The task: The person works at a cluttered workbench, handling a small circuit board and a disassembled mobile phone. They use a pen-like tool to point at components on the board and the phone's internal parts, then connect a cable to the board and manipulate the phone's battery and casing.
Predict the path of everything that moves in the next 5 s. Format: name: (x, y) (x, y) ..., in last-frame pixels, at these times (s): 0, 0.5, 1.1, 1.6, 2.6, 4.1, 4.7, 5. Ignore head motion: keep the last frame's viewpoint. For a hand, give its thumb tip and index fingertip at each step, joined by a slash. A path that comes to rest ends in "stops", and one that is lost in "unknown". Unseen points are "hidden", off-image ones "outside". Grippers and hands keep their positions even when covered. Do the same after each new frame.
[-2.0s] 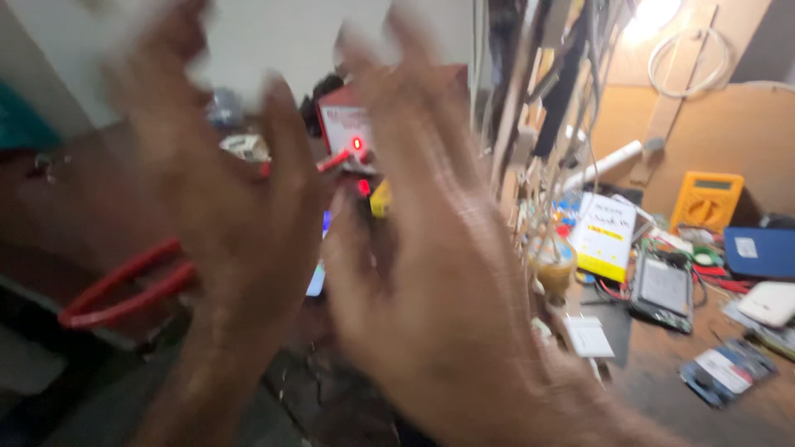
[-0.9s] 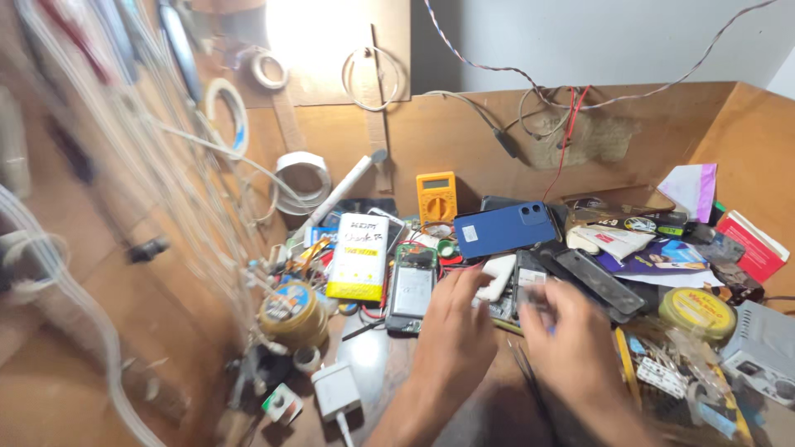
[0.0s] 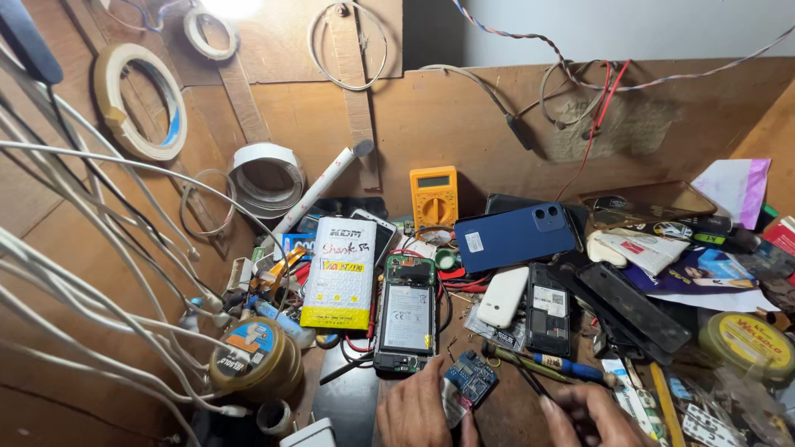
small blue circuit board: (466, 385) (485, 406) (485, 400) (482, 404) (483, 405) (476, 382) (476, 334) (482, 359)
black tweezers: (542, 392) (583, 420) (587, 422) (584, 418) (546, 411) outside hidden hidden
left hand: (464, 412)/(433, 361) (480, 425)/(445, 375) (483, 425)/(448, 374) (487, 419)/(449, 373) (481, 413)/(449, 384) (460, 408)/(465, 390) (454, 379)/(469, 360) (464, 405)/(478, 380)
right hand: (551, 398)/(563, 401) (587, 416)/(599, 409) (557, 406)/(564, 397) (546, 401)/(553, 391) (550, 406)/(557, 408) (537, 443)/(537, 408) outside/(536, 426) outside/(528, 439)

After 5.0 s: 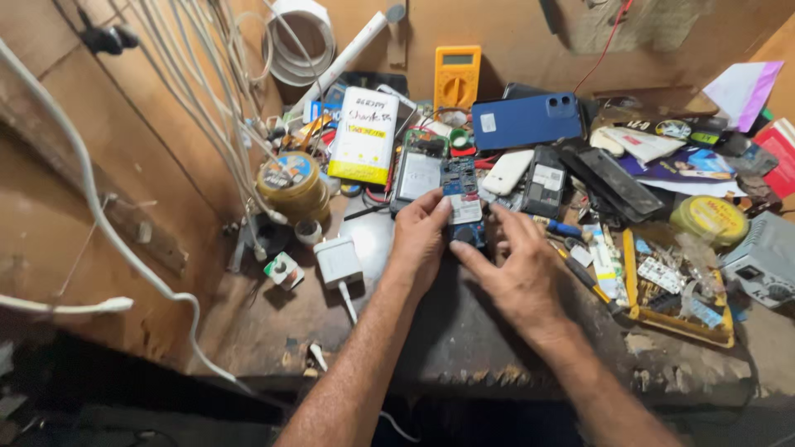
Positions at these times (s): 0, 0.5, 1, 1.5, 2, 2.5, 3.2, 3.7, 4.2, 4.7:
small blue circuit board: (463, 204) (469, 207) (468, 208) (467, 212) (467, 211) (470, 217) (469, 218) (468, 219) (465, 219) (460, 219)
right hand: (460, 249)/(495, 207) (460, 248)/(484, 214) (460, 250)/(487, 218) (460, 252)/(484, 222) (458, 252)/(487, 219) (459, 256)/(485, 224) (459, 256)/(487, 221) (459, 257)/(488, 220) (457, 251)/(489, 213) (487, 242)/(506, 248)

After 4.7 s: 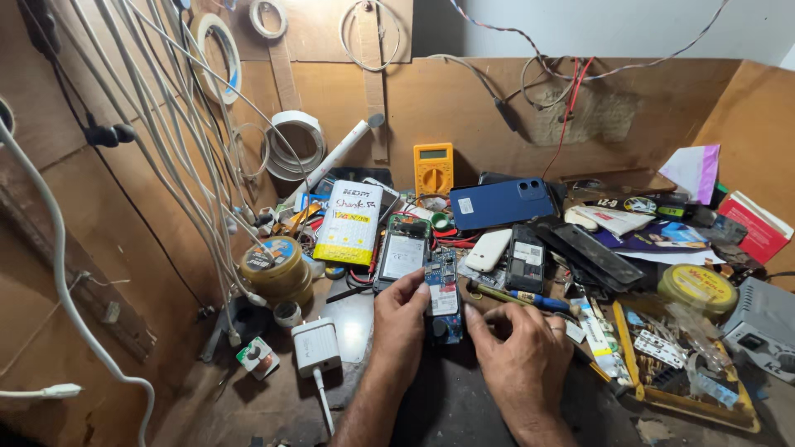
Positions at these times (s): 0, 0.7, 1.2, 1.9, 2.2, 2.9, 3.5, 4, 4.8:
small blue circuit board: (443, 297) (442, 296) (442, 302) (448, 304) (445, 303) (445, 302) (434, 267) (425, 261) (434, 262)
black tweezers: hidden (525, 319) (520, 296) (522, 290) (517, 297) (512, 312) (505, 281) (513, 282) (516, 279)
left hand: (427, 285)/(431, 267) (455, 316)/(431, 277) (446, 319)/(418, 258) (451, 325)/(421, 260) (446, 322)/(418, 263) (446, 321)/(419, 265) (433, 284)/(411, 236) (436, 273)/(398, 226) (444, 284)/(402, 225)
right hand: (471, 319)/(493, 326) (498, 298)/(504, 303) (508, 297)/(508, 290) (516, 282)/(516, 281) (503, 298)/(504, 288) (493, 309)/(493, 306) (487, 278)/(488, 273) (493, 275)/(495, 268) (496, 272)/(500, 265)

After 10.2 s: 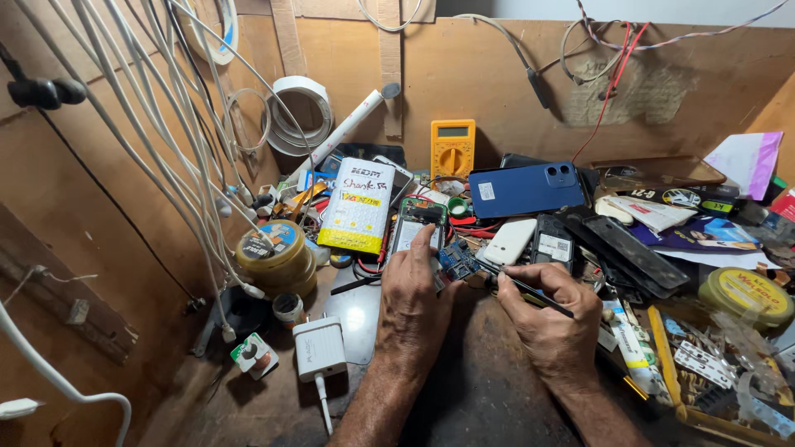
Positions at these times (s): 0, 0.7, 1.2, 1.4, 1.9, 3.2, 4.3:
small blue circuit board: (453, 263) (483, 289) (484, 304) (484, 304) (482, 303) (479, 301) (475, 302)
black tweezers: (525, 288) (563, 296) (550, 292) (528, 280) stops
small cleaning toothbrush: hidden hidden hidden hidden hidden (531, 266) (515, 311)
left hand: (462, 287)/(430, 226) (492, 311)/(468, 246) (490, 331)/(470, 262) (491, 332)/(465, 264) (486, 331)/(464, 263) (489, 333)/(461, 255) (484, 322)/(461, 253)
right hand: (505, 282)/(508, 275) (536, 289)/(545, 278) (529, 289)/(539, 281) (617, 303)/(626, 300) (622, 330)/(647, 336) (528, 289)/(552, 287) (532, 338)/(508, 297)

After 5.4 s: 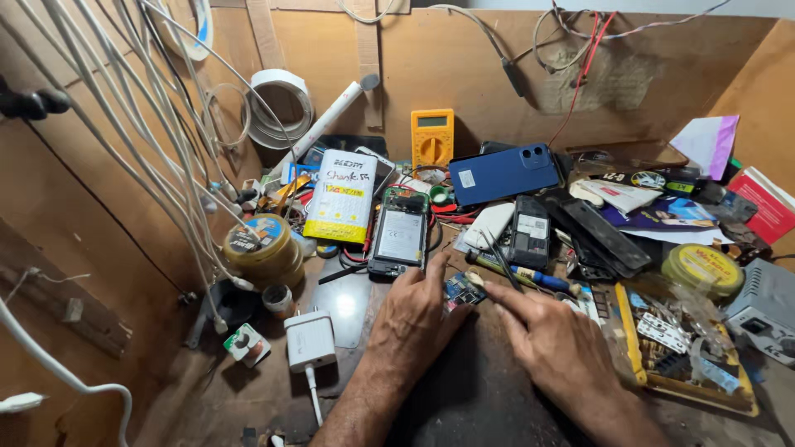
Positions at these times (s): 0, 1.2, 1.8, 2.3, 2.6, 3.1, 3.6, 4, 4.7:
small cleaning toothbrush: (494, 293) (502, 275) (507, 298) (514, 306) (495, 296) (504, 298) (506, 276) (505, 278) (514, 278)
left hand: (465, 311)/(446, 251) (464, 308)/(443, 248) (467, 305)/(447, 247) (467, 307)/(445, 250) (468, 305)/(442, 248) (465, 304)/(444, 247) (458, 301)/(431, 242) (465, 299)/(439, 241) (466, 302)/(441, 236)
right hand: (500, 311)/(490, 286) (492, 277)/(489, 255) (511, 311)/(504, 284) (516, 323)/(507, 298) (498, 315)/(487, 285) (504, 309)/(488, 280) (506, 296)/(497, 270) (502, 295)/(493, 273) (518, 301)/(511, 281)

